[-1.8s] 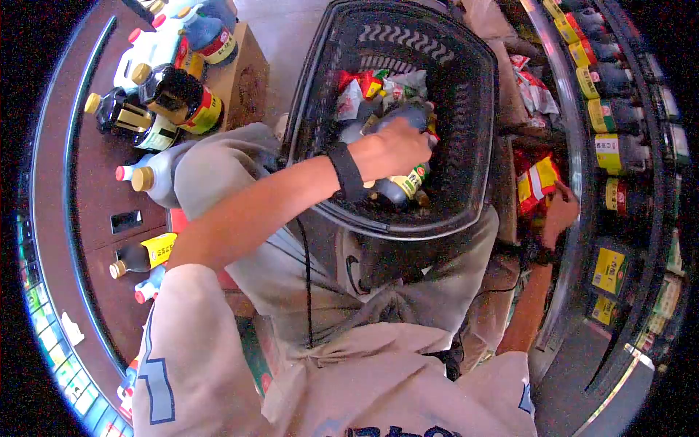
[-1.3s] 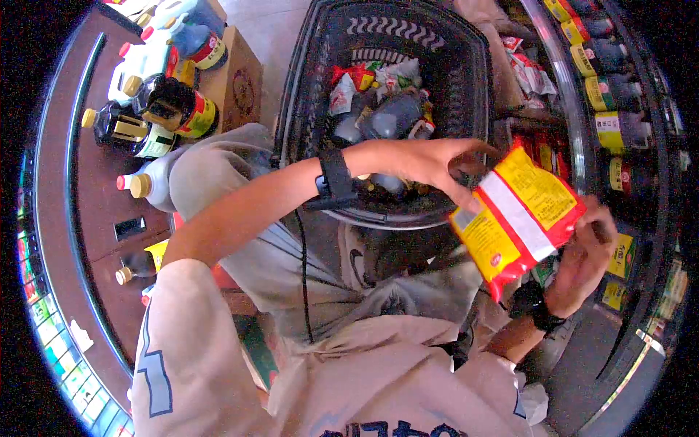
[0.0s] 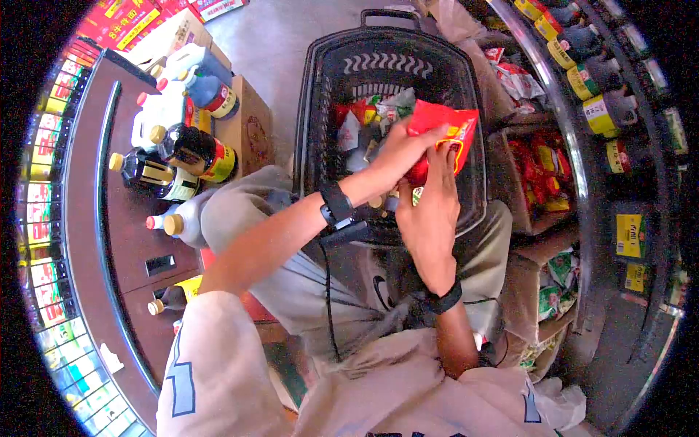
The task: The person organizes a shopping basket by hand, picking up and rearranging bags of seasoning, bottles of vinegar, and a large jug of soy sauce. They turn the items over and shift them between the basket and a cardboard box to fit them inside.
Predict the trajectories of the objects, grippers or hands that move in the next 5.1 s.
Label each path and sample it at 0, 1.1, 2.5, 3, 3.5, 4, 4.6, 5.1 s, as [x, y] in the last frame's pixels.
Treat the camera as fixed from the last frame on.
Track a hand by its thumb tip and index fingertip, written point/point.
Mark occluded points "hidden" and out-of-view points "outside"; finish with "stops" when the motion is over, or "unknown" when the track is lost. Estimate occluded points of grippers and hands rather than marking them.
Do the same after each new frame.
red and yellow seasoning bag: [444, 137] [454, 129] [431, 137] [433, 146] [431, 151] [406, 134] [380, 118] [357, 105]
left hand: [448, 126]/[447, 123] [482, 171]/[463, 124] [436, 113]/[436, 118] [435, 110]/[436, 121] [433, 149]/[435, 138] [382, 119]/[381, 103] [399, 107]/[400, 101] [406, 115]/[406, 116]
right hand: [412, 176]/[436, 144] [450, 180]/[461, 160] [438, 170]/[464, 131] [442, 160]/[445, 142] [458, 172]/[465, 147] [454, 175]/[458, 154] [538, 188]/[531, 178] [562, 257]/[567, 249]

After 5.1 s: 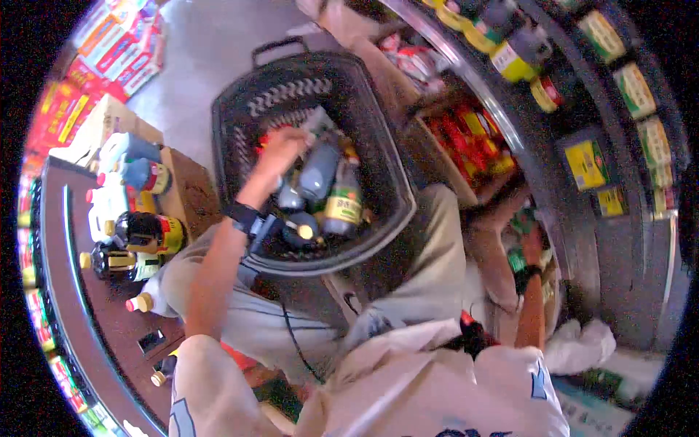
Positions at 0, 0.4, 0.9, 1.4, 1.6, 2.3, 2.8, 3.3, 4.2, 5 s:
green and white seasoning bag: hidden hidden hidden [485, 204] [379, 167] [369, 194] [354, 168] [348, 178] [320, 140] [291, 150]
left hand: [305, 142]/[308, 142] [308, 147]/[311, 147] [308, 151]/[310, 150] [370, 214]/[385, 194] [345, 191]/[378, 176] [359, 190]/[356, 145] [354, 182]/[345, 158] [336, 155]/[349, 158] [292, 119]/[296, 120] [283, 119]/[292, 114]
right hand: [517, 216]/[520, 206] [480, 192]/[484, 188] [489, 195]/[491, 197] [517, 221]/[524, 209] [408, 198]/[407, 176] [361, 190]/[361, 169] [329, 201]/[343, 175] [365, 179]/[381, 148] [310, 206]/[294, 172] [540, 209]/[539, 196]

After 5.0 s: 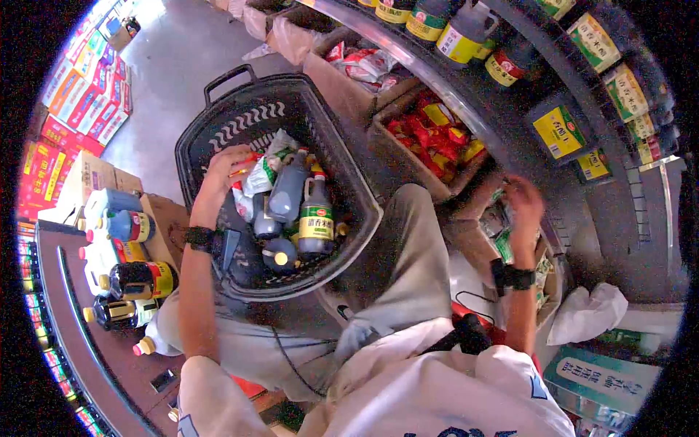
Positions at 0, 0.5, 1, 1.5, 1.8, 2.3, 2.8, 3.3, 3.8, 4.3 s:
green and white seasoning bag: hidden hidden hidden hidden [511, 232] [320, 202] [337, 202] [343, 168] [319, 191] [331, 176]
left hand: [237, 154]/[246, 146] [247, 165]/[257, 164] [233, 164]/[245, 160] [244, 168]/[255, 163] [271, 181]/[281, 177] [295, 209]/[313, 189] [311, 198]/[317, 192] [327, 217]/[309, 166] [260, 174]/[286, 181] [273, 176]/[266, 161]
right hand: [512, 190]/[509, 177] [510, 236]/[512, 232] [494, 241]/[500, 235] [522, 254]/[527, 248] [527, 243]/[528, 245] [320, 205]/[315, 195] [339, 202]/[339, 180] [325, 192]/[331, 165] [343, 165]/[334, 149] [321, 188]/[326, 175]

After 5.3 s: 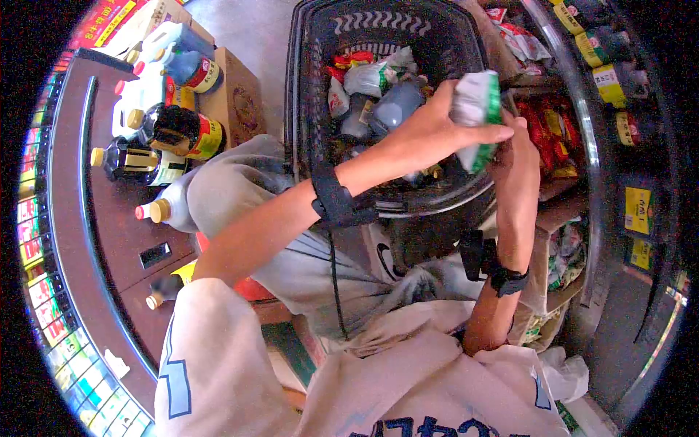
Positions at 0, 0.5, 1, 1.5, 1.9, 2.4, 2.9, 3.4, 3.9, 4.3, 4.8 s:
green and white seasoning bag: [477, 118] [433, 91] stops
cream and green rice vinegar pouch: hidden hidden hidden hidden hidden [565, 256] [474, 139] [502, 125] [442, 107] [462, 135] [439, 104]
left hand: [501, 130]/[485, 99] [403, 72]/[412, 65] [421, 98]/[426, 100] [429, 100]/[437, 105] [432, 104]/[441, 108] [455, 134]/[454, 140] [479, 123]/[478, 74] [483, 119]/[467, 64] [450, 85]/[453, 88] [476, 102]/[466, 92] [462, 101]/[458, 98]
right hand: [514, 121]/[494, 112] [561, 127]/[518, 111] [571, 249]/[578, 251] [567, 272]/[570, 274] [569, 284]/[569, 282] [582, 268]/[578, 271] [522, 152]/[531, 126] [517, 135]/[518, 123] [468, 156]/[475, 119] [483, 146]/[481, 129] [424, 150]/[438, 117]

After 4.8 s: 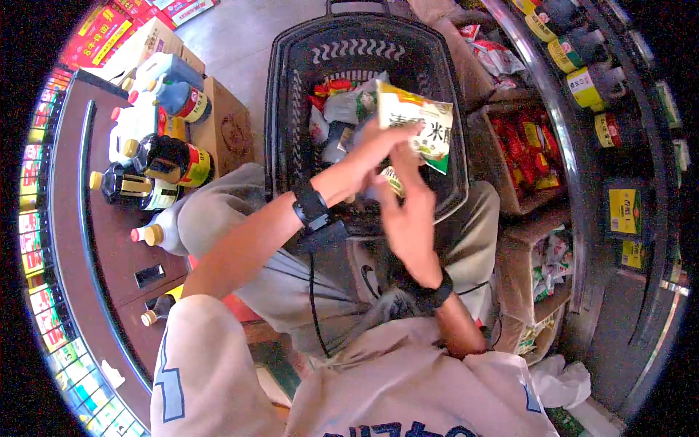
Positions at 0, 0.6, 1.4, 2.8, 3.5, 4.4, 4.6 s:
cream and green rice vinegar pouch: [416, 127] [353, 106] stops
green and white seasoning bag: hidden hidden hidden [444, 144] [408, 121] [444, 121] [392, 116]
left hand: [420, 127]/[420, 124] [343, 91]/[347, 92] [375, 91]/[383, 93] [437, 145]/[444, 135] [444, 139]/[435, 128] [455, 144]/[439, 112] [410, 113]/[401, 104]
right hand: [383, 178]/[397, 145] [534, 234]/[529, 226] [549, 243]/[556, 232] [489, 149]/[472, 133] [409, 176]/[413, 149] [438, 155]/[449, 140] [388, 183]/[390, 147]

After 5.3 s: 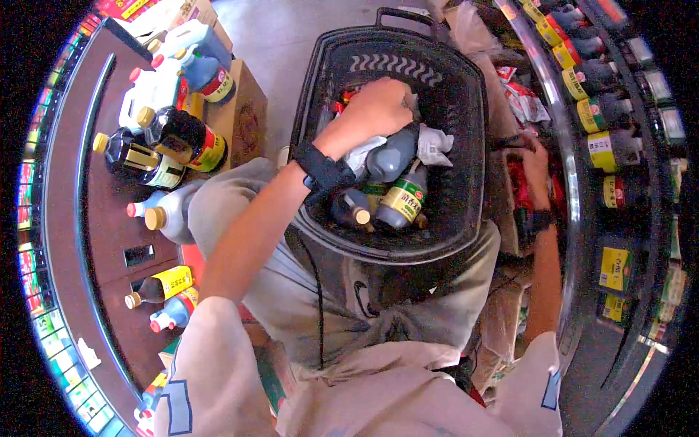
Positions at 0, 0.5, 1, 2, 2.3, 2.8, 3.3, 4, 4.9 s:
red and white seasoning bag: [529, 107] [529, 107] [529, 114] [460, 191] [456, 195] [485, 170] [458, 175] [484, 185] [443, 195]
left hand: [405, 112]/[408, 106] [385, 75]/[388, 72] [391, 84]/[392, 79] [468, 165]/[465, 168] [456, 173]/[451, 162] [488, 204]/[473, 161] [463, 154]/[467, 157] [481, 199]/[463, 159] [448, 148]/[455, 170]
right hand: [522, 149]/[519, 133] [526, 125]/[529, 114] [544, 125]/[543, 108] [509, 194]/[473, 172] [452, 201]/[447, 188] [462, 202]/[473, 189] [475, 191]/[486, 172] [487, 196]/[492, 209] [444, 198]/[448, 180]

